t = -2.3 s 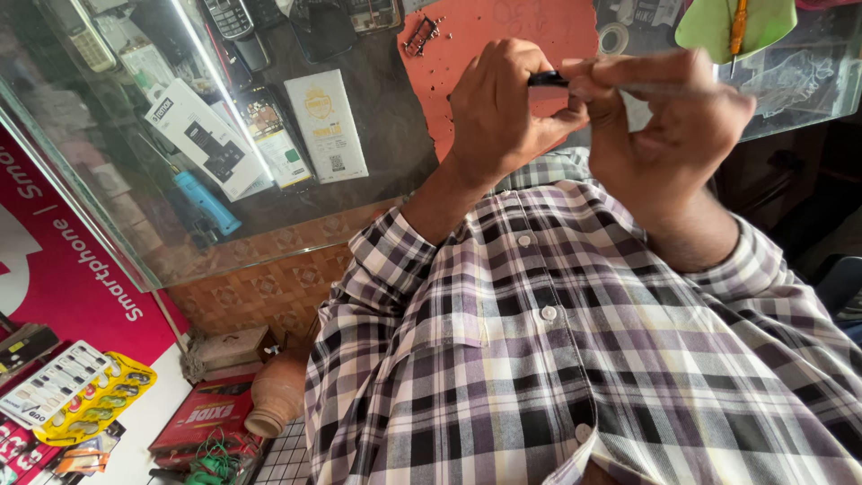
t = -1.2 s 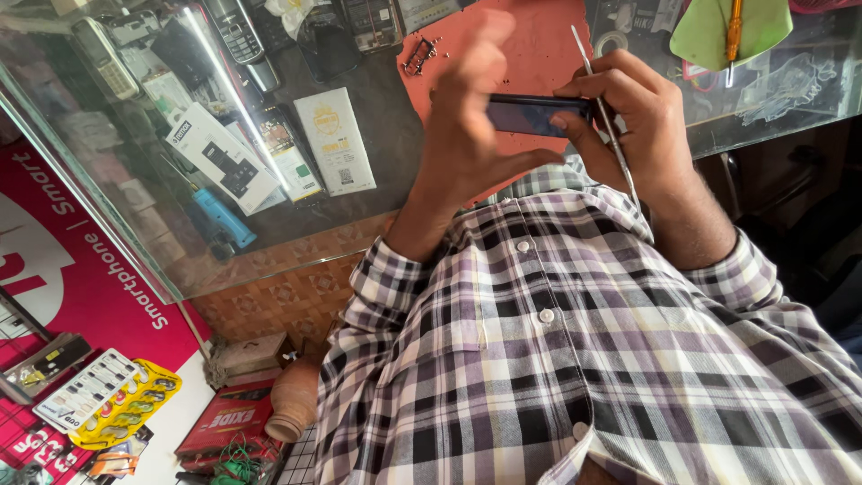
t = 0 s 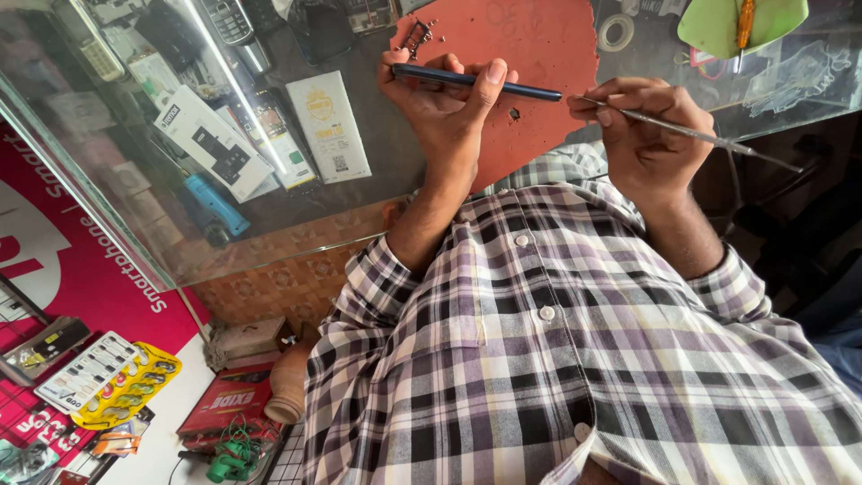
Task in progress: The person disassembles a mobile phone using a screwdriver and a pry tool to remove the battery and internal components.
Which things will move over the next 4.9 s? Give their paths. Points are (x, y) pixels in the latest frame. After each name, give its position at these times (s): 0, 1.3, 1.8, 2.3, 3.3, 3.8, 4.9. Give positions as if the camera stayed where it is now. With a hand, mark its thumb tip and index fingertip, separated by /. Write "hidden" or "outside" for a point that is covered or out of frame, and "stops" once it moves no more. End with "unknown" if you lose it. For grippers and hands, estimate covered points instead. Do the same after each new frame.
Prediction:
metal pry tool: (690, 132) (690, 65) (626, 171) (619, 93) (646, 63) (626, 147) (530, 181)
left hand: (492, 75)/(416, 49) (501, 77)/(416, 48) (504, 73)/(421, 44) (505, 66)/(418, 34) (517, 87)/(430, 40) (522, 93)/(437, 40) (503, 88)/(427, 58)
right hand: (605, 101)/(611, 97) (583, 81)/(596, 90) (564, 94)/(562, 104) (570, 76)/(573, 80) (557, 83)/(565, 81) (542, 109)/(561, 105) (492, 109)/(509, 131)

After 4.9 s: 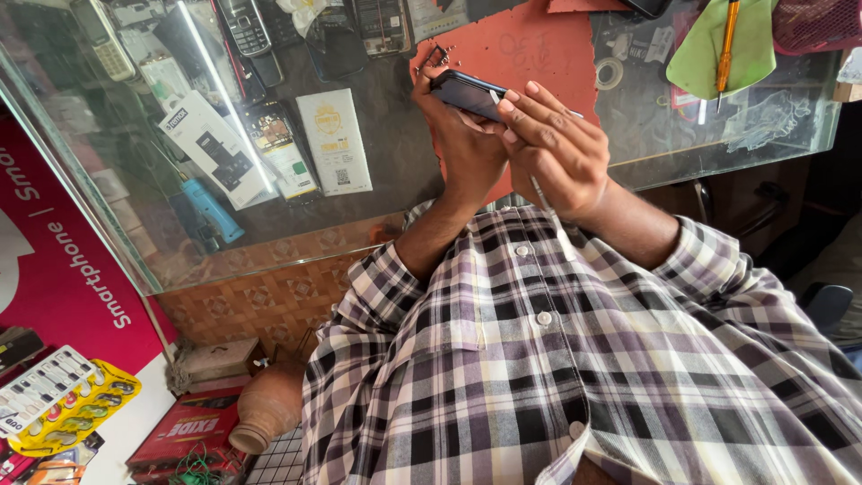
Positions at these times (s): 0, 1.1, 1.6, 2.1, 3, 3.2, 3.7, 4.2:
smartphone body with battery: (488, 100) (531, 121) (528, 124) (533, 120) (473, 114) (476, 118) (475, 111) (454, 128)
dark phone back cover: (488, 89) (538, 109) (536, 111) (542, 107) (485, 100) (492, 101) (526, 65) (567, 48)
metal pry tool: (539, 191) (672, 185) (583, 201) (585, 223) (597, 114) (570, 136) (590, 122) (654, 90)
left hand: (511, 107)/(443, 73) (558, 134)/(479, 72) (563, 136)/(511, 78) (544, 134)/(512, 74) (494, 121)/(434, 28) (490, 129)/(444, 33) (455, 123)/(457, 51) (396, 107)/(449, 68)
right hand: (507, 122)/(522, 144) (564, 128)/(591, 137) (555, 124)/(579, 152) (554, 144)/(573, 167) (538, 135)/(555, 98) (522, 154)/(529, 111) (568, 100)/(564, 86) (638, 34)/(623, 27)

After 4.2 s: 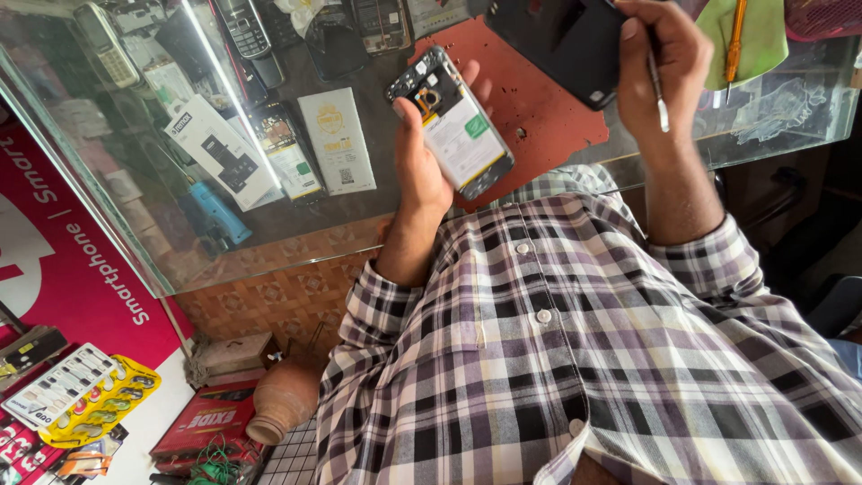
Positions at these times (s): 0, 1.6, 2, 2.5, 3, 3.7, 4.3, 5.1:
smartphone body with battery: (451, 123) (472, 160) (482, 158) (463, 153) (471, 141) (482, 144) (490, 139) (491, 140)
dark phone back cover: (559, 38) (502, 60) stops
metal pry tool: (655, 78) (564, 94) (681, 103) hidden hidden hidden hidden hidden
orange screwdriver: (734, 46) (734, 46) (734, 46) (734, 46) (734, 46) (748, 19) (569, 97) (549, 94)
left hand: (392, 103)/(444, 62) (439, 169)/(414, 128) (470, 178)/(419, 135) (430, 147)/(412, 126) (488, 174)/(418, 116) (493, 184)/(436, 118) (488, 182)/(458, 129) (491, 181)/(466, 131)
right hand: (637, 21)/(621, 15) (560, 98)/(551, 88) (692, 57)/(681, 26) unknown

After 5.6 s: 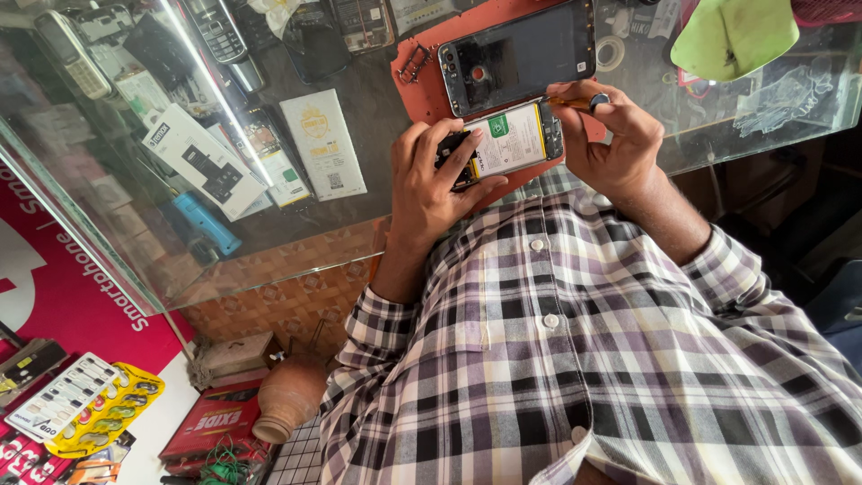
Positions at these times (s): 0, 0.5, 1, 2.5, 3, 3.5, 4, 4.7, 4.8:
smartphone body with battery: (504, 141) (501, 145) (501, 145) (502, 146) (501, 145) (506, 143) (527, 142) (528, 148) (528, 149)
orange screwdriver: (576, 102) (560, 109) (568, 108) (571, 115) (569, 113) (573, 96) (563, 107) (611, 79) (613, 79)
left hand: (505, 181)/(477, 133) (508, 185)/(457, 120) (508, 184)/(445, 120) (509, 183)/(447, 123) (509, 181)/(449, 121) (515, 181)/(464, 127) (541, 120)/(535, 92) (558, 114)/(548, 100) (553, 106)/(544, 94)
right hand: (564, 110)/(598, 98) (546, 105)/(577, 104) (546, 102)/(583, 94) (557, 103)/(574, 99) (561, 111)/(577, 110) (554, 94)/(582, 75) (558, 105)/(595, 78) (594, 81)/(661, 38) (593, 80)/(661, 39)

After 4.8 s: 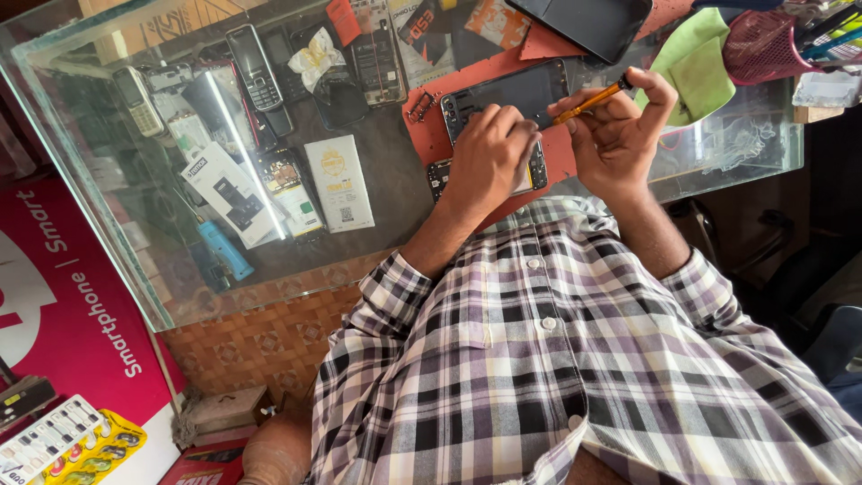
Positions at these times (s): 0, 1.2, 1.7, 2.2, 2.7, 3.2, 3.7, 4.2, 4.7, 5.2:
smartphone body with battery: (519, 175) (511, 166) (515, 168) (514, 170) (512, 170) (446, 172) (510, 184) (512, 181) (516, 168) (518, 169)
orange screwdriver: (586, 105) (534, 130) (545, 123) (551, 119) (519, 202) (519, 202) (519, 202) (552, 200) (580, 120) (576, 124)
left hand: (540, 138)/(532, 128) (512, 150)/(513, 136) (520, 162)/(530, 139) (520, 160)/(529, 140) (519, 150)/(519, 137) (539, 134)/(535, 134) (530, 126)/(526, 120) (546, 128)/(526, 126) (513, 163)/(520, 139) (508, 163)/(517, 138)
right hand: (574, 118)/(626, 82) (539, 138)/(554, 127) (542, 124)/(563, 98) (543, 126)/(567, 97) (551, 153)/(535, 130) (546, 203)/(527, 189) (547, 201)/(536, 190) (571, 186)/(549, 176) (566, 134)/(608, 112) (563, 136)/(602, 116)

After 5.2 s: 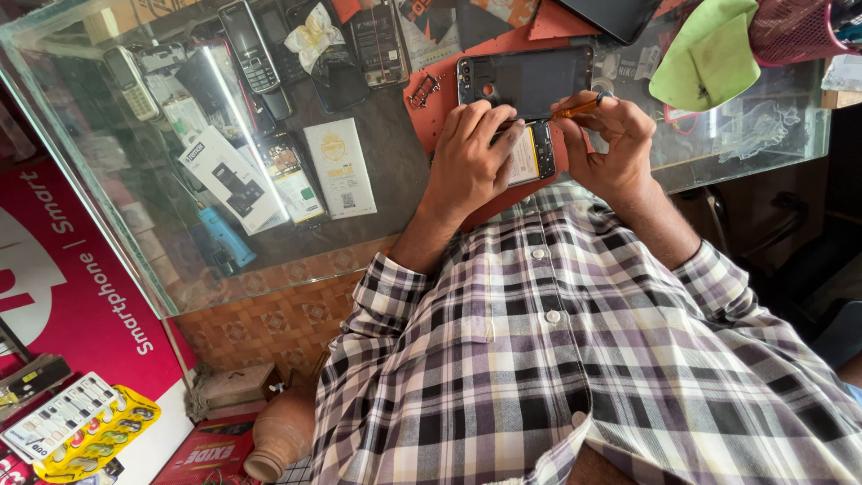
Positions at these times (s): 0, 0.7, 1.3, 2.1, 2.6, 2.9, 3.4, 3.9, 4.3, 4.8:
orange screwdriver: (576, 109) (561, 110) (598, 116) (589, 125) (582, 133) (570, 136) (577, 133) (574, 135) (561, 152) (556, 133)
left hand: (508, 151)/(518, 124) (506, 147)/(514, 125) (537, 128)/(531, 126) (525, 117)/(526, 103) (522, 120)/(515, 115) stops
right hand: (566, 121)/(606, 100) (545, 121)/(579, 92) (564, 118)/(584, 80) (584, 130)/(628, 82) (577, 142)/(607, 114) (566, 144)/(587, 116) (571, 139)/(601, 106) (569, 140)/(596, 112) (545, 144)/(560, 137) (561, 140)/(566, 120)

